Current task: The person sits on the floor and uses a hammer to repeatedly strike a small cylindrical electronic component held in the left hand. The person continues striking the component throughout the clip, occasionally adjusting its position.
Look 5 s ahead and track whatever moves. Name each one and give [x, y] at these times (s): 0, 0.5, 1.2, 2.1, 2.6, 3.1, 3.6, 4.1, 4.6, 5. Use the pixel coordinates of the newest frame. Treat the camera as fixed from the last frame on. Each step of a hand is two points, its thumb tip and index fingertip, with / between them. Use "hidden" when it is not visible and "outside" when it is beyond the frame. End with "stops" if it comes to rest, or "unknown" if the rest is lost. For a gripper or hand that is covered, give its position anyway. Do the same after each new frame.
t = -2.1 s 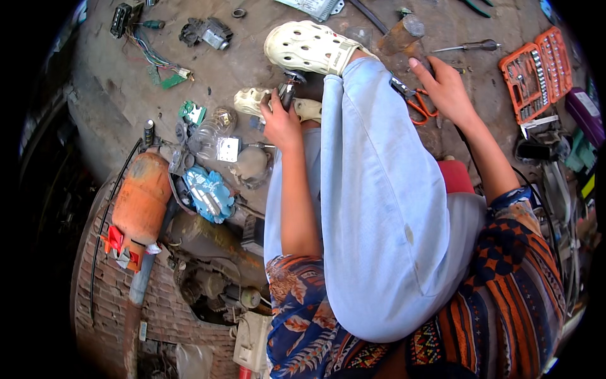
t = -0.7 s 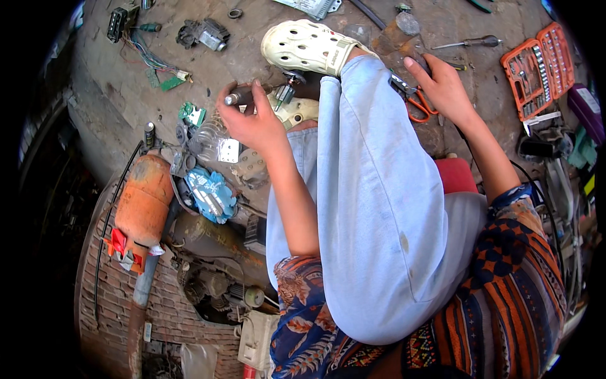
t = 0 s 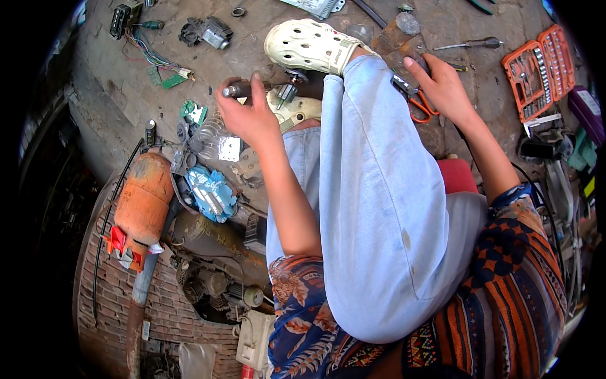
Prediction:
rusty heavy hammer: [400, 35] [356, 24] [203, 37] [307, 35] [309, 32] [250, 134] [345, 12] [374, 24] [368, 18] [363, 24]
brown-handled screwdriver with metal cap: [244, 90] [255, 97] [258, 112] [266, 109] [264, 116] [257, 117] [250, 118] [272, 108] [278, 103] [307, 119]
left hand: [256, 75]/[239, 83] [262, 82]/[252, 89] [264, 97]/[254, 102] [275, 95]/[261, 96] [271, 101]/[260, 102] [268, 113]/[261, 109] [255, 104]/[248, 108] [279, 94]/[267, 94] [286, 91]/[274, 91] [314, 106]/[303, 105]
right hand: [406, 61]/[425, 75] [378, 50]/[393, 60] [232, 70]/[279, 55] [330, 65]/[348, 55] [333, 62]/[355, 58] [284, 146]/[304, 113] [364, 38]/[382, 48] [391, 46]/[408, 65] [386, 41]/[400, 57] [380, 47]/[395, 61]

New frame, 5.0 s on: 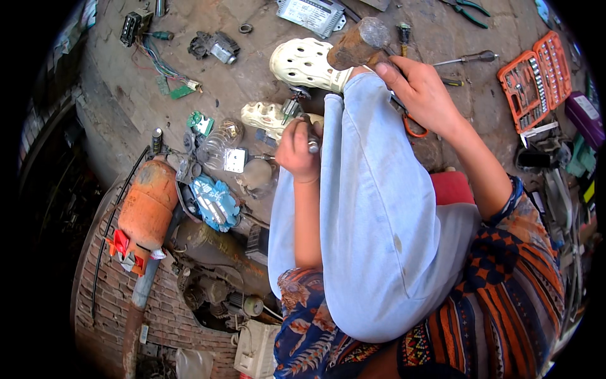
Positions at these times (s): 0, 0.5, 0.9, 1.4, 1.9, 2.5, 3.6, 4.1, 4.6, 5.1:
rusty heavy hammer: [361, 45] [359, 47] [363, 47] [365, 155] [371, 86] [385, 77] [368, 125] [330, 104] [382, 73] [379, 65]
brown-handled screwdriver with metal cap: [309, 135] [313, 140] [315, 135] [309, 128] [288, 146] [302, 138] [301, 130] [275, 150] [299, 143] [321, 131]
left hand: [315, 122]/[305, 121] [320, 125]/[308, 126] [318, 121]/[308, 121] [311, 117]/[301, 117] [293, 133]/[284, 135] [305, 128]/[293, 127] [306, 120]/[292, 118] [282, 133]/[275, 134] [302, 131]/[292, 129] [320, 121]/[313, 116]
right hand: [376, 68]/[391, 79] [375, 68]/[390, 80] [378, 71]/[393, 80] [376, 143]/[381, 122] [390, 96]/[379, 82] [399, 94]/[400, 84] [387, 124]/[387, 106] [347, 115]/[349, 98] [396, 91]/[396, 81] [394, 83]/[393, 74]

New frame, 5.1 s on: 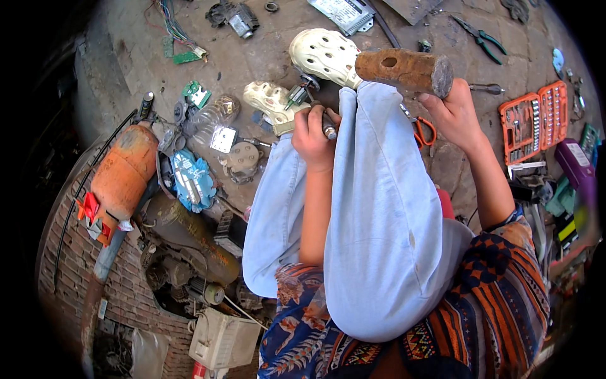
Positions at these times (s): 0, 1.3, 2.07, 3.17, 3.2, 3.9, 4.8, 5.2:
rusty heavy hammer: [404, 72] [382, 150] [435, 102] [402, 102] [400, 102] [410, 97] [409, 99] [409, 92]
brown-handled screwdriver with metal cap: [326, 123] [275, 145] [303, 129] [291, 138] [288, 139] [292, 134] [264, 91] [267, 68]
left hand: [326, 113]/[322, 106] [279, 124]/[277, 129] [310, 113]/[304, 112] [302, 122]/[301, 122] [296, 122]/[296, 122] [301, 117]/[298, 118] [278, 70]/[272, 86] [287, 51]/[267, 69]
right hand: [415, 92]/[414, 83] [397, 127]/[402, 109] [445, 117]/[439, 107] [418, 110]/[410, 99] [416, 110]/[408, 99] [419, 112]/[419, 105] [419, 112]/[420, 105] [419, 105]/[419, 97]

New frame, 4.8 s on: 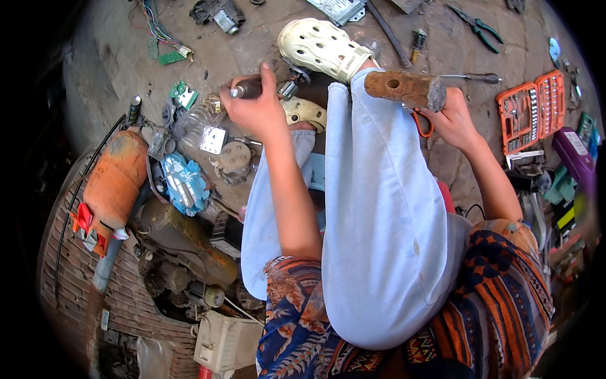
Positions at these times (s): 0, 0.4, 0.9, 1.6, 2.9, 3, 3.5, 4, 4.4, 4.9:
rusty heavy hammer: [405, 90] [405, 82] [397, 73] [228, 7] outside outside [396, 11] [403, 11] [366, 20] [258, 69]
brown-handled screwdriver with metal cap: [252, 88] [254, 63] [262, 72] [271, 74] [215, 139] [222, 132] [256, 101] [262, 93] [263, 100] [248, 124]
left hand: [266, 65]/[260, 82] [275, 45]/[255, 64] [274, 55]/[263, 69] [279, 63]/[269, 66] [209, 123]/[214, 126] [224, 109]/[228, 114] [267, 80]/[261, 92] [271, 72]/[270, 87] [270, 79]/[268, 91] [253, 106]/[254, 110]
right hand: [417, 103]/[417, 96] [417, 96]/[416, 88] [409, 89]/[409, 85] [278, 37]/[300, 33] [384, 1]/[379, 39] [410, 1]/[399, 39] [414, 39]/[411, 66] [420, 37]/[416, 64] [380, 51]/[382, 60] [289, 94]/[300, 78]

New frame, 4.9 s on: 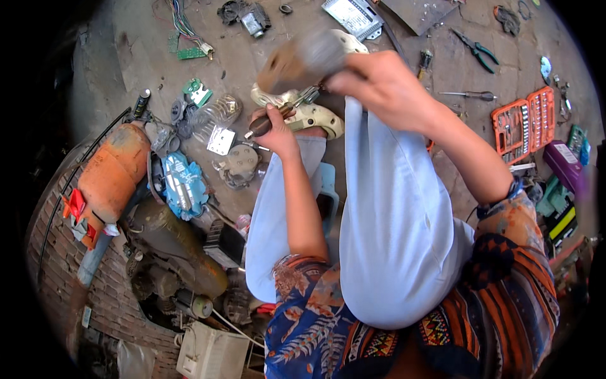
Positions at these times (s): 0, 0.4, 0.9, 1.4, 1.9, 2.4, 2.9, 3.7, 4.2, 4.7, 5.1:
rusty heavy hammer: [303, 62] [386, 32] [354, 73] [344, 34] [411, 58] [412, 55] [388, 57] [391, 24] [417, 56] [415, 54] [412, 53]
brown-handled screwdriver with metal cap: [265, 123] [279, 108] [284, 119] [267, 127] [276, 125] [280, 123] [292, 119] [266, 122] [252, 105] [267, 71] [274, 71]
left hand: [272, 106]/[273, 111] [289, 89]/[287, 101] [295, 99]/[291, 107] [276, 106]/[276, 114] [281, 105]/[279, 112] [286, 102]/[284, 111] [295, 97]/[295, 105] [267, 103]/[275, 107] [260, 86]/[261, 92] [282, 59]/[271, 68] [288, 57]/[280, 70]
right hand: [331, 85]/[336, 76] [402, 55]/[393, 64] [370, 94]/[369, 80] [363, 54]/[359, 58] [423, 76]/[422, 89] [426, 74]/[423, 87] [401, 80]/[400, 85] [401, 47]/[392, 51] [429, 74]/[420, 81] [427, 71]/[425, 85] [425, 72]/[420, 83]

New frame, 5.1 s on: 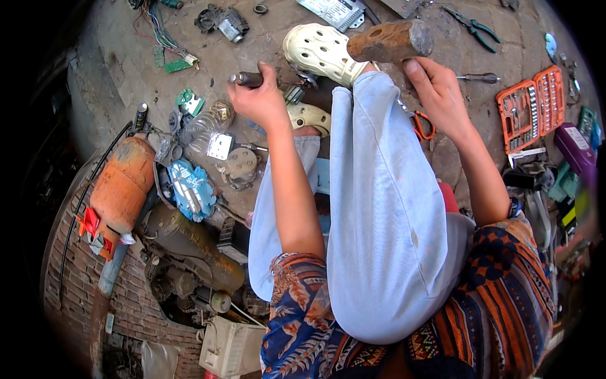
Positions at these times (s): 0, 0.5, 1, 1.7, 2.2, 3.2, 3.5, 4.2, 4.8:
rusty heavy hammer: [391, 43] [387, 43] [370, 38] [255, 22] [314, 15] [318, 17] [250, 52] [331, 11] [336, 12]
brown-handled screwdriver with metal cap: [252, 80] [249, 76] [258, 81] [246, 118] [246, 84] [250, 93] [251, 92] [243, 94] [250, 88]
left hand: [264, 64]/[258, 77] [262, 61]/[256, 74] [268, 67]/[261, 80] [249, 97]/[255, 104] [258, 71]/[247, 80] [257, 78]/[248, 88] [261, 78]/[246, 85] [253, 78]/[248, 90] [260, 73]/[252, 85]
right hand: [406, 63]/[405, 73] [402, 62]/[405, 76] [387, 58]/[394, 79] [287, 12]/[314, 42] [334, 27]/[356, 60] [339, 32]/[358, 62] [261, 84]/[288, 77] [349, 27]/[367, 52] [356, 28]/[368, 53]

